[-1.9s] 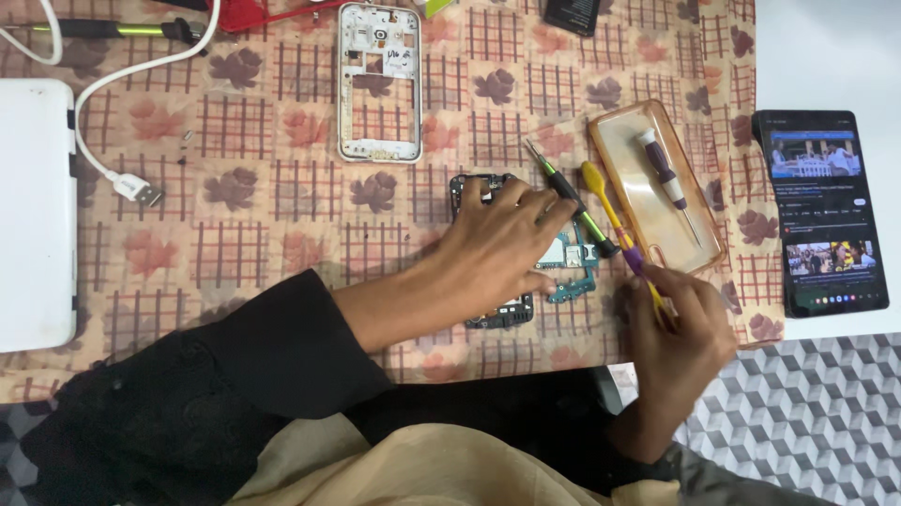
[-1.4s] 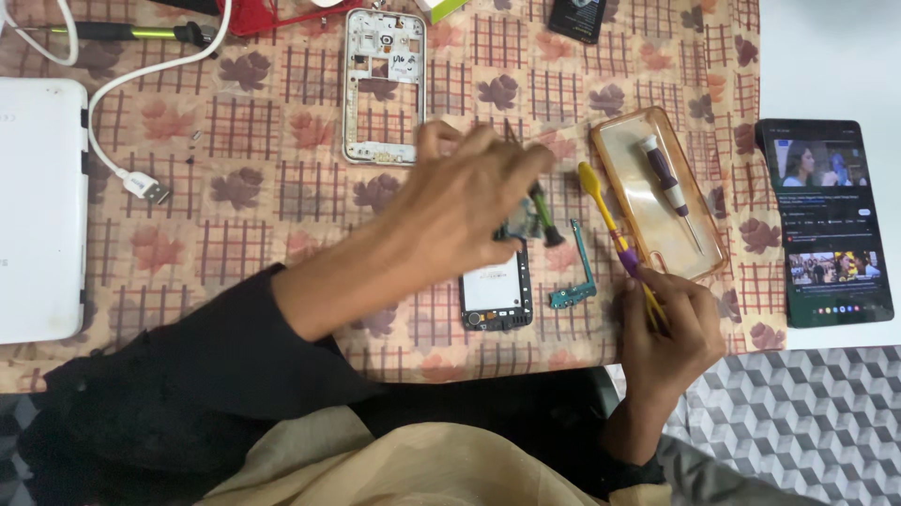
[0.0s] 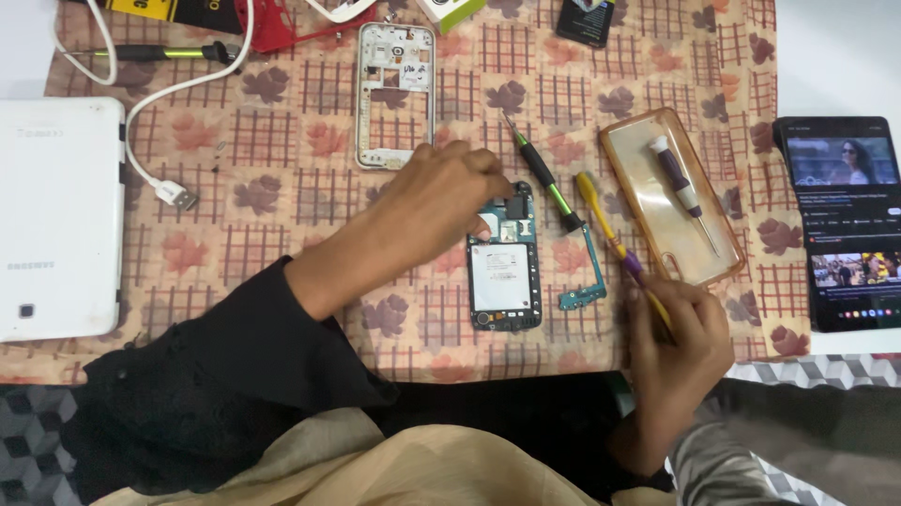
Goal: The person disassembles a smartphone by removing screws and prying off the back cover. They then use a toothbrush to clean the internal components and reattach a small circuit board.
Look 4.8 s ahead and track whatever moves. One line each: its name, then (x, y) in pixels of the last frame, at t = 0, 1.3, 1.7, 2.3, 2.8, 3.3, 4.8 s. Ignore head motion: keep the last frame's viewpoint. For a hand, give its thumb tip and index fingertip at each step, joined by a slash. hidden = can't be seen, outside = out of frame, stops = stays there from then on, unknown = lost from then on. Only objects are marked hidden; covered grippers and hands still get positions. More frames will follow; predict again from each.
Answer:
left hand: (480, 227)/(505, 189) (514, 205)/(512, 151) (499, 265)/(507, 180) (476, 306)/(506, 182) (481, 316)/(504, 182) stops
right hand: (637, 292)/(651, 283) (531, 338)/(516, 313) (532, 340)/(521, 313) (535, 331)/(529, 320) (523, 333)/(522, 320) stops

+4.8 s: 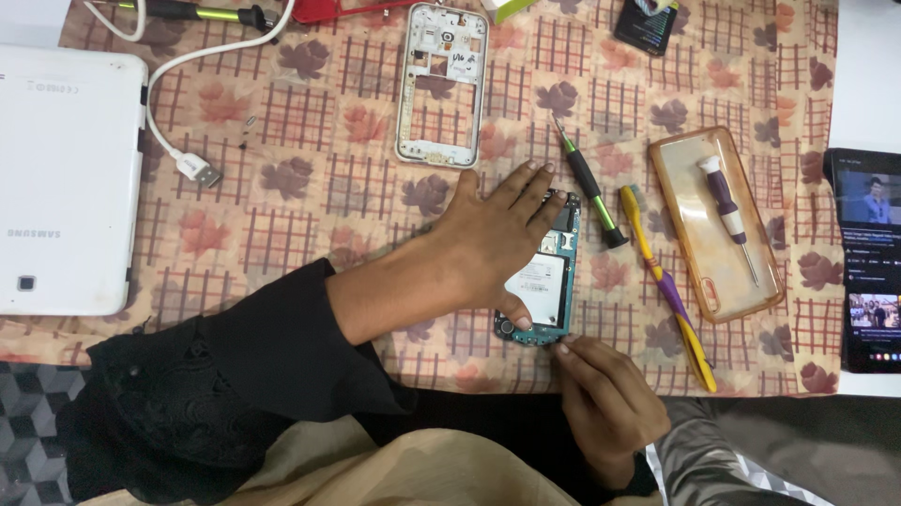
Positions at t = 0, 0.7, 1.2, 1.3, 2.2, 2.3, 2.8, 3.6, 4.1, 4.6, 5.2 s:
white phone midframe: (442, 86) (442, 86) (442, 86) (442, 86) (442, 86) (442, 86) (442, 86) (456, 85) (503, 68) (791, 325) (566, 268)
left hand: (519, 333)/(553, 194) (518, 330)/(553, 194) (519, 329)/(551, 195) (520, 328)/(553, 194) (518, 328)/(553, 194) (516, 329)/(552, 195) (513, 333)/(554, 195) (423, 118)/(441, 109) (474, 83)/(472, 82) (656, 383)/(650, 361) (561, 199)/(557, 174)
right hand: (561, 349)/(568, 345) (560, 346)/(565, 341) (558, 352)/(559, 337) (559, 352)/(559, 337) (573, 366)/(543, 333) (573, 364)/(544, 334) (567, 362)/(545, 333) (618, 363)/(609, 334) (628, 356)/(621, 327) (689, 360)/(747, 277) (590, 294)/(617, 247)

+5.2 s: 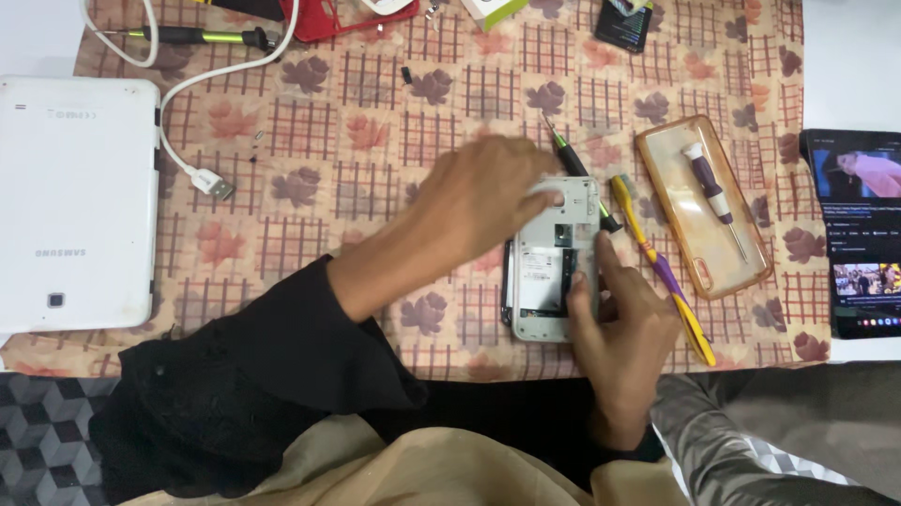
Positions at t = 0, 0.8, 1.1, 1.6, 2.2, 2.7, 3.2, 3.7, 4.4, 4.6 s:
opened smartphone body: (536, 274) (541, 265) (551, 279) (547, 280) (536, 285) (538, 286) (569, 295) (656, 276) (633, 292) (612, 305)
white phone midframe: (556, 259) (538, 249) (541, 254) (541, 253) (536, 256) (540, 268) (571, 273) (646, 248) (629, 262) (615, 277)
left hand: (545, 192)/(541, 169) (551, 312)/(567, 179) (554, 346)/(582, 213) (546, 347)/(582, 221) (559, 291)/(576, 213) (543, 273)/(543, 182) (597, 262)/(613, 195) (617, 230)/(617, 190) (622, 223)/(610, 188) (612, 224)/(605, 219)
right hand: (579, 280)/(601, 234) (591, 366)/(639, 296) (612, 366)/(664, 301) (577, 387)/(615, 318) (506, 451)/(493, 373) (532, 381)/(558, 319) (559, 351)/(582, 317) (652, 319)/(671, 310) (680, 351)/(673, 335) (654, 354)/(633, 348)

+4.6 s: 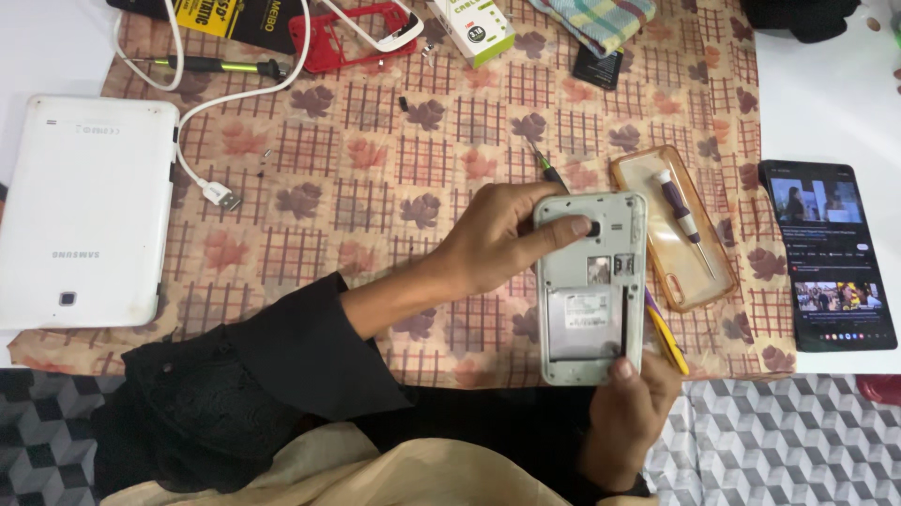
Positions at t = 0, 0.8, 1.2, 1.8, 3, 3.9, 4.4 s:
opened smartphone body: (586, 309) (567, 334) (520, 275) (522, 296) stops
white phone midframe: (590, 288) (581, 324) (525, 262) (529, 280) stops
black and green screwdriver: (550, 173) (550, 173) (550, 173) (579, 222) (668, 306) (679, 347) (663, 346)
left hand: (583, 234)/(578, 233) (598, 293)/(597, 268) (523, 224)/(510, 197) (449, 214)/(448, 223) (456, 227)/(461, 228) (568, 300)/(578, 269) (562, 304)/(583, 276)
right hand: (628, 362)/(609, 358) (636, 299)/(632, 289) (662, 293)/(673, 270) (584, 272)/(590, 259) (705, 288)/(751, 290) (654, 325)/(820, 401) (639, 325)/(786, 389)

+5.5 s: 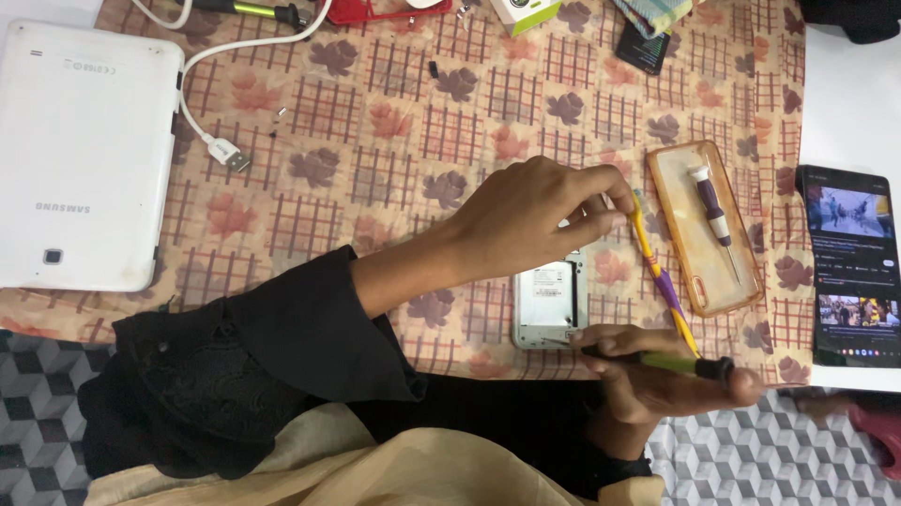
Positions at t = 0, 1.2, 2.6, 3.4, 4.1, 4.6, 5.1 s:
black and green screwdriver: (648, 358) (622, 361) (607, 365) (618, 358) (618, 348) (709, 368) (702, 377)
left hand: (625, 218)/(624, 206) (488, 203)/(481, 217) (544, 215)/(549, 211) (541, 213)/(559, 221) (543, 240)/(564, 239) (575, 295)/(604, 262) (587, 306)/(614, 276)
right hand: (599, 356)/(730, 373) (604, 369)/(680, 357) (580, 372)/(669, 356) (596, 372)/(698, 370) (565, 361)/(673, 378) (685, 348)/(816, 424) (670, 353)/(797, 447)

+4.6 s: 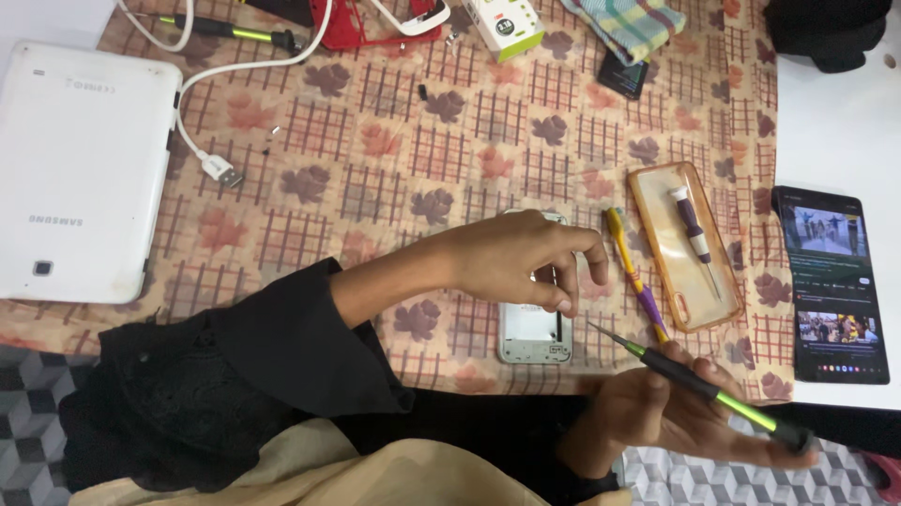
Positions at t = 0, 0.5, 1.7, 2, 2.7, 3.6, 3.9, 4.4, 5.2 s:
opened smartphone body: (531, 318) (531, 318) (531, 318) (531, 318) (531, 318) (524, 288) (526, 289) (529, 291) (528, 303)
black and green screwdriver: (698, 385) (692, 394) (657, 394) (645, 388) (626, 356) (618, 362) (609, 370) (611, 365) (621, 361)
left hand: (568, 313)/(595, 281) (580, 323)/(606, 294) (601, 233)/(602, 229) (603, 233)/(599, 226) (458, 214)/(456, 219) (486, 203)/(511, 202) (491, 203)/(525, 198) (493, 209)/(519, 209) (537, 284)/(545, 264)
right hand: (675, 365)/(802, 441) (660, 370)/(784, 463) (616, 384)/(764, 429) (609, 380)/(731, 412) (612, 367)/(693, 355) (619, 376)/(691, 373) (581, 366)/(676, 383) (591, 388)/(681, 378) (598, 368)/(698, 369)

